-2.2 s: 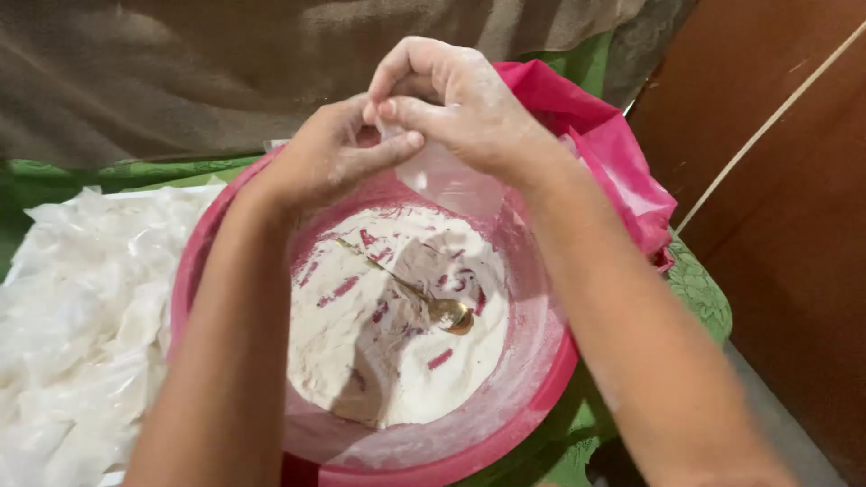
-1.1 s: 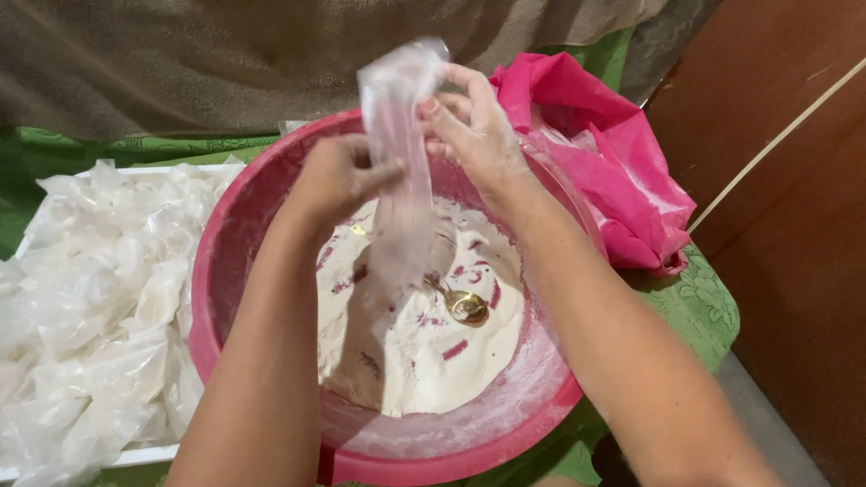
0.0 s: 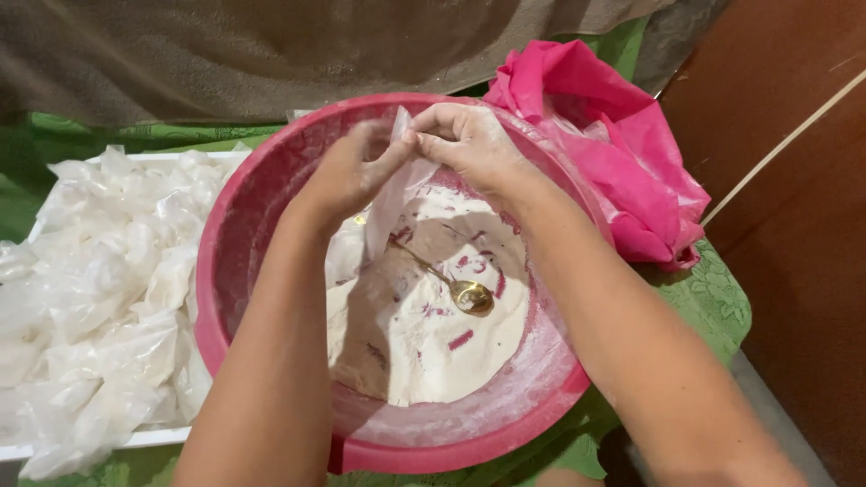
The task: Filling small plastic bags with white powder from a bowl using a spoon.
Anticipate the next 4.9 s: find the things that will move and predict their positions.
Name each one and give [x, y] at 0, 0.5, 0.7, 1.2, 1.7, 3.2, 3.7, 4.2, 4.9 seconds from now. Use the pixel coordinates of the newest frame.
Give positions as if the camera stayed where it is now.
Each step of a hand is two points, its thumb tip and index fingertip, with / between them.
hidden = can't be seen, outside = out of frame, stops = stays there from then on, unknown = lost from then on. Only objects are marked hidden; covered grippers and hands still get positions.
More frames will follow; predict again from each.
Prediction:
long gold spoon: [433, 269] [433, 269] [438, 274] [430, 218] [420, 151] [461, 80] [458, 85] [449, 95] [448, 99]
small clear plastic bag: [392, 187] [354, 185] [350, 190] [338, 162] [322, 197] [321, 221] [320, 225] [317, 227] [314, 231]
left hand: [419, 141]/[405, 131] [384, 144]/[377, 152] [354, 171]/[352, 165] [325, 90]/[321, 139] [314, 93]/[315, 113] [340, 133]/[334, 162] [342, 125]/[327, 172] [346, 126]/[335, 151] [343, 137]/[325, 156]
right hand: [414, 143]/[406, 140] [418, 143]/[407, 141] [399, 251]/[399, 237] [405, 220]/[406, 214] [444, 117]/[442, 132] [518, 45]/[509, 54] [508, 46]/[501, 61] [494, 63]/[490, 68] [494, 61]/[492, 69]

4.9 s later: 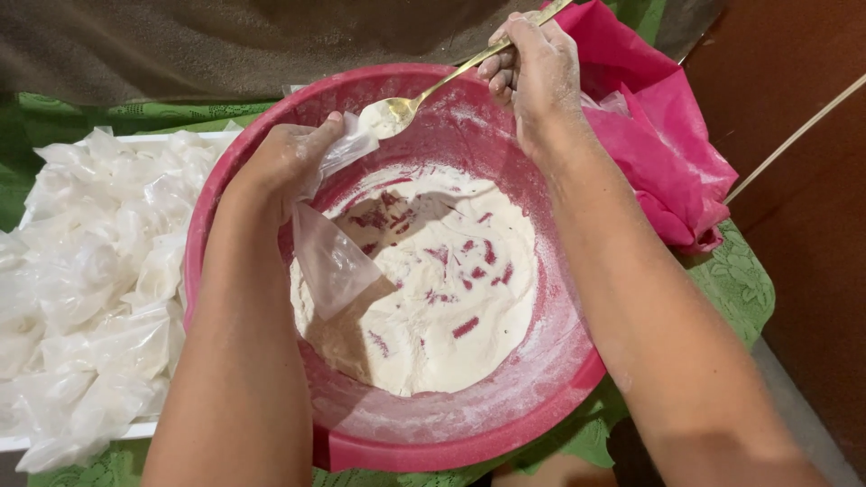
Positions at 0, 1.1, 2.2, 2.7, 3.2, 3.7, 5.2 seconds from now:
long gold spoon: [457, 72] [475, 61] [471, 65] [467, 69] [463, 75] [443, 78] [399, 129]
small clear plastic bag: [317, 216] [322, 214] [323, 219] [322, 221] [323, 215] [335, 210] [329, 199]
left hand: [344, 116]/[326, 136] [364, 115]/[331, 159] [371, 130]/[376, 159] [370, 131]/[370, 169] [361, 116]/[362, 157] [352, 93]/[372, 137] [331, 69]/[347, 121]
right hand: [508, 27]/[506, 36] [529, 25]/[522, 29] [522, 22]/[518, 28] [516, 26]/[516, 28] [511, 28]/[506, 37] [485, 25]/[472, 41] [411, 110]/[401, 118]

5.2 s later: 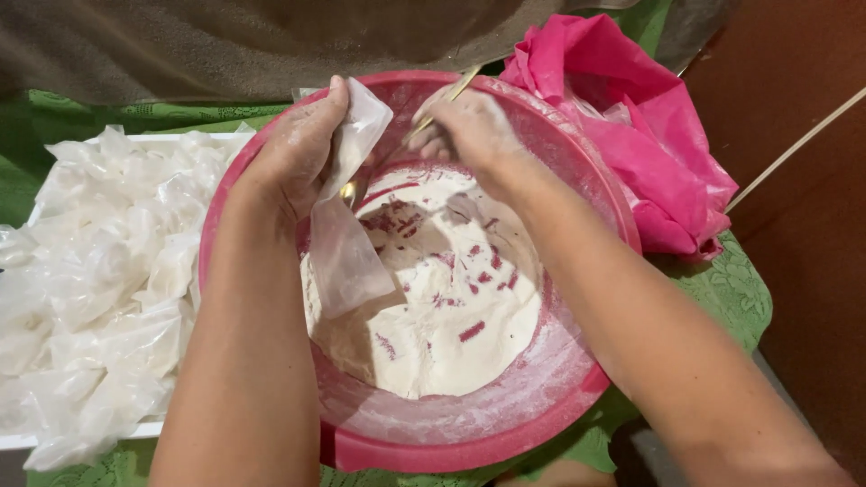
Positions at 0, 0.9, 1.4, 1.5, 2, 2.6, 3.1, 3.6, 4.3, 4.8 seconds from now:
long gold spoon: [411, 135] [470, 68] [490, 52] [473, 87] [444, 267] stops
small clear plastic bag: [338, 203] [332, 215] [338, 208] [342, 198] [399, 82] [432, 113] [455, 99] [425, 106] [393, 146] [394, 114]
left hand: [344, 75]/[358, 127] [322, 93]/[324, 147] [312, 74]/[337, 129] [310, 66]/[323, 124] [356, 13]/[381, 0] [429, 81]/[411, 17] [439, 159]/[438, 187] [383, 148]/[379, 162] [401, 151]/[400, 159] [399, 121]/[399, 116]
right hand: [421, 117]/[411, 124] [513, 39]/[500, 45] [541, 4]/[515, 30] [501, 31]/[482, 61] [466, 37]/[448, 10] [418, 68]/[426, 57] [490, 9]/outside [495, 56]/[475, 37] [423, 130]/[401, 125] [401, 131]/[408, 121]

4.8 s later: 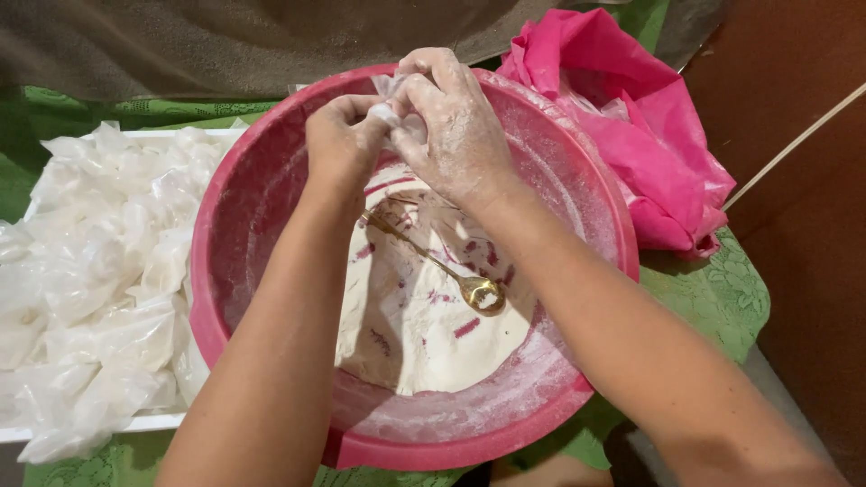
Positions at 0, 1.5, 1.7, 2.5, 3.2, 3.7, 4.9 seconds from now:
small clear plastic bag: hidden [637, 118] [645, 47] [369, 117] [344, 95] [366, 116] [358, 141]
right hand: [395, 125]/[402, 115] [664, 103]/[652, 113] [662, 8]/[646, 20] [423, 230]/[413, 191] [447, 110]/[437, 113] [418, 84]/[415, 53] [471, 31]/[444, 71]

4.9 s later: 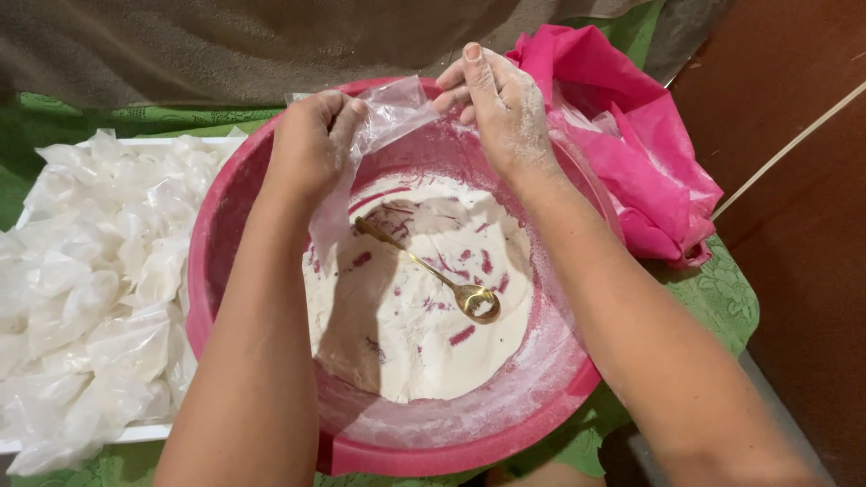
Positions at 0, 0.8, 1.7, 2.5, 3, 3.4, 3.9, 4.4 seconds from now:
long gold spoon: [433, 271] [433, 271] [433, 271] [433, 271] [458, 293] [465, 299] [458, 188] [490, 286]
small clear plastic bag: [357, 152] [369, 163] [381, 125] [368, 151] [325, 116] [332, 106] [330, 100] [327, 93]
left hand: [359, 105]/[347, 139] [396, 137]/[380, 133] [356, 169]/[352, 182] [385, 154]/[392, 149] [332, 92]/[334, 87] [327, 92]/[336, 89] [334, 90]/[338, 85] [330, 80]/[335, 77]
right hand: [470, 47]/[443, 85] [434, 91]/[439, 66] [460, 90]/[452, 49] [439, 94]/[427, 70] [397, 257]/[404, 238] [392, 270]/[396, 258] [437, 128]/[438, 140] [476, 220]/[488, 246]

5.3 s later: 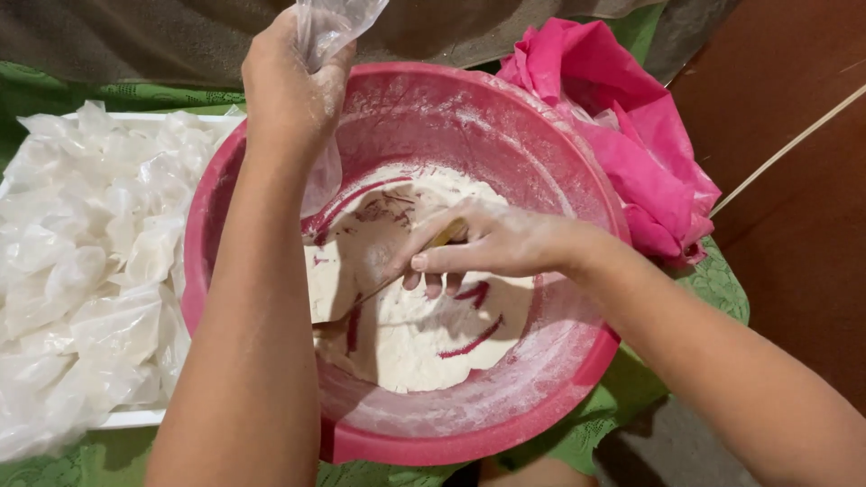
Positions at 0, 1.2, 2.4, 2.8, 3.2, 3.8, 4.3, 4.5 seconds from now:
long gold spoon: [382, 283] [498, 229] [395, 236] [473, 138] [397, 165] [518, 44] [495, 34] outside
small clear plastic bag: [325, 74] [323, 76] [324, 76] [323, 93] [337, 86] [335, 137] [336, 167] [347, 145]
left hand: [334, 52]/[345, 45] [333, 54]/[340, 43] [339, 42]/[333, 41] [347, 55]/[348, 53] [367, 54]/[342, 75] [390, 132]/[365, 137] [401, 141]/[380, 141] [406, 115]/[398, 97]
right hand: [423, 256]/[398, 263] [534, 208]/[516, 219] [414, 206]/[407, 230] [494, 109]/[480, 125] [427, 138]/[412, 152] [589, 11]/[558, 33] outside/[523, 6] outside

